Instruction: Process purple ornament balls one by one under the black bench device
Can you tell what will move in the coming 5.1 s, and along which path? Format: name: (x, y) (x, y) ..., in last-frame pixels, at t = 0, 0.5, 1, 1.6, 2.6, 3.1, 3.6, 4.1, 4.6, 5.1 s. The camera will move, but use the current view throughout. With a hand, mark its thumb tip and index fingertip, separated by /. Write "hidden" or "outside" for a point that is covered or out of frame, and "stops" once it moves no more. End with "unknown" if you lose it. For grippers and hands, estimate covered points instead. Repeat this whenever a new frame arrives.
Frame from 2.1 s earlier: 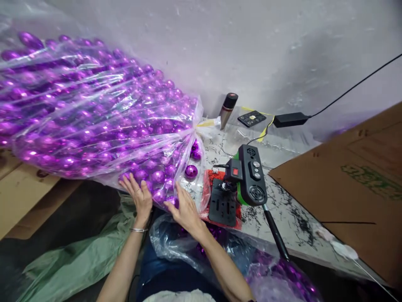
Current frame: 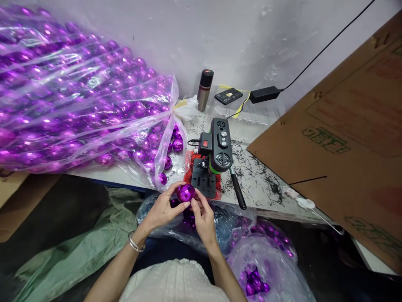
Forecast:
purple ornament ball: (186, 194) (192, 177) (200, 178) (204, 179) (206, 179) (202, 204) hidden hidden hidden hidden
purple ornament ball: (178, 145) (178, 145) (178, 145) (178, 145) (178, 145) (178, 145) (176, 141) (194, 172) (203, 176) (206, 179)
black drill press lever: (238, 190) (238, 190) (238, 190) (238, 194) (223, 196) (236, 199) (232, 199) (243, 193) (241, 194) (230, 197)
left hand: (188, 203)/(185, 186) (194, 177)/(189, 171) (203, 184)/(195, 172) (207, 186)/(200, 173) (209, 186)/(203, 174) (204, 211)/(200, 187) (184, 141)/(178, 144) (195, 173)/(191, 163) (205, 184)/(200, 170) (208, 187)/(203, 173)
right hand: (193, 200)/(191, 189) (208, 208)/(202, 201) (215, 212)/(208, 206) (222, 194)/(226, 186) (225, 194)/(216, 196) (235, 183)/(224, 194) (230, 186)/(219, 195) (238, 176)/(226, 189) (237, 178)/(225, 189) (230, 189)/(218, 195)

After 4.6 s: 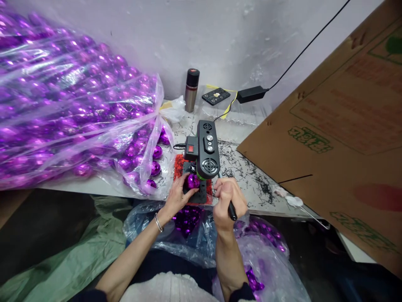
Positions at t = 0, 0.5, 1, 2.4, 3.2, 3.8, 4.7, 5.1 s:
purple ornament ball: (155, 169) (155, 169) (155, 169) (159, 165) (174, 175) (191, 181) (196, 183) (197, 184)
black drill press lever: (229, 204) (219, 207) (217, 207) (223, 206) (229, 202) (229, 203) (218, 208) (218, 209)
left hand: (196, 188)/(191, 173) (200, 190)/(194, 176) (200, 190)/(194, 176) (160, 169)/(157, 160) (169, 170)/(175, 170) (194, 187)/(188, 174) (200, 190)/(195, 175) (200, 190)/(195, 175)
right hand: (225, 185)/(213, 197) (219, 196)/(208, 203) (219, 200)/(206, 203) (221, 192)/(211, 202) (225, 184)/(213, 198) (224, 184)/(212, 196) (218, 198)/(207, 203) (219, 200)/(206, 203)

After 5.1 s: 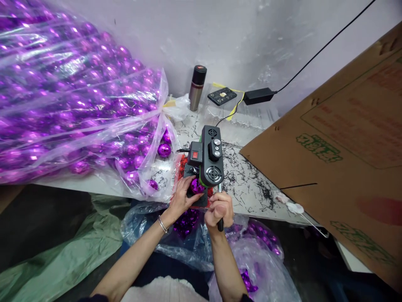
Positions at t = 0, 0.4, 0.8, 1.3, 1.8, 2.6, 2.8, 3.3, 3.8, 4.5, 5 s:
purple ornament ball: (165, 150) (165, 150) (165, 150) (165, 146) (167, 151) (195, 184) (197, 185) (197, 185) (196, 185) (197, 187) hidden
black drill press lever: (220, 215) (220, 211) (235, 208) (225, 212) (228, 210) (234, 212) (233, 213) (220, 213) (219, 213) (232, 209) (224, 213)
left hand: (200, 192)/(196, 177) (201, 191)/(196, 176) (199, 195)/(196, 180) (167, 153)/(166, 147) (172, 153)/(168, 146) (197, 191)/(193, 176) (199, 191)/(194, 176) (199, 191)/(194, 177) (198, 191)/(194, 176) (197, 196)/(195, 182) (165, 143)/(167, 133)
right hand: (222, 206)/(208, 208) (220, 205)/(207, 207) (231, 193)/(218, 207) (227, 199)/(213, 209) (227, 196)/(215, 208) (232, 191)/(219, 206) (230, 193)/(217, 206) (220, 204)/(208, 207) (218, 205)/(208, 207) (228, 195)/(216, 206) (223, 200)/(212, 210)

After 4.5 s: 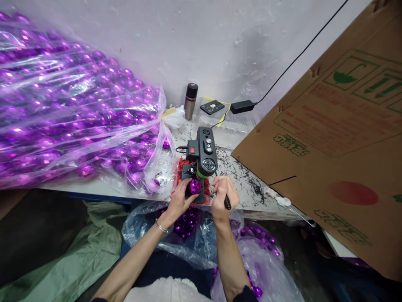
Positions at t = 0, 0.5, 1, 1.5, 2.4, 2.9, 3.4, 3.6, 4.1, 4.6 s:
purple ornament ball: (166, 143) (165, 142) (165, 145) (177, 183) (214, 177) (236, 177) (198, 205) (184, 187) (188, 182) (192, 185)
black drill press lever: (225, 197) (218, 202) (219, 203) (225, 198) (225, 195) (221, 195) stops
left hand: (195, 195)/(193, 182) (165, 148)/(166, 140) (169, 146)/(165, 139) (170, 179)/(174, 177) (177, 188)/(180, 180) (180, 198)/(182, 195) (195, 205)/(199, 202) (183, 186)/(182, 187) (191, 187)/(185, 175) (196, 191)/(190, 179)
right hand: (221, 184)/(211, 195) (217, 189)/(208, 199) (217, 188)/(208, 199) (222, 182)/(212, 195) (215, 182)/(210, 187) (231, 173)/(235, 168) (191, 213)/(199, 194) (197, 208)/(199, 193) (203, 217)/(200, 207) (217, 202)/(232, 188)

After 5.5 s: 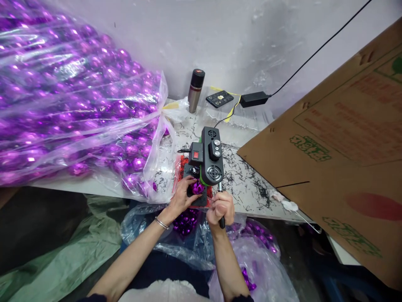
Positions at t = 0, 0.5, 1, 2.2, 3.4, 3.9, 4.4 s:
purple ornament ball: (197, 187) (197, 187) (192, 205) hidden hidden hidden hidden
purple ornament ball: hidden hidden hidden (175, 181) (197, 186) stops
black drill press lever: (221, 212) (214, 210) (229, 214) (232, 212) (229, 213) (221, 213) (220, 212)
left hand: (199, 194)/(195, 181) (198, 194)/(196, 181) (191, 215)/(191, 202) (175, 179)/(175, 177) (200, 193)/(197, 176) stops
right hand: (220, 207)/(210, 208) (215, 206)/(207, 206) (225, 200)/(215, 209) (230, 195)/(218, 208) (224, 199)/(214, 206) (220, 206)/(209, 208) (219, 206)/(209, 207)

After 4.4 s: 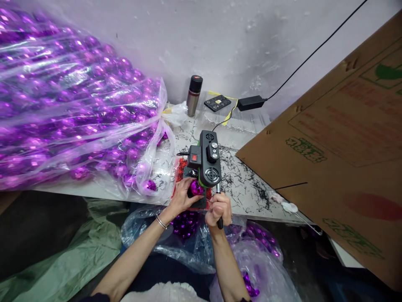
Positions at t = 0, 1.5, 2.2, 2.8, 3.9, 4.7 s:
purple ornament ball: (151, 186) (147, 187) (175, 195) (186, 185) (196, 187) (197, 187)
black drill press lever: (219, 213) (226, 213) (228, 214) (228, 214) (220, 213) (215, 210)
left hand: (200, 195)/(197, 179) (150, 194)/(150, 183) (184, 201)/(181, 189) (186, 185)/(185, 178) (200, 194)/(197, 182) (201, 192)/(197, 181)
right hand: (218, 208)/(208, 209) (224, 200)/(212, 208) (225, 198)/(213, 208) (224, 199)/(213, 209) (219, 207)/(208, 209) (213, 205)/(206, 207)

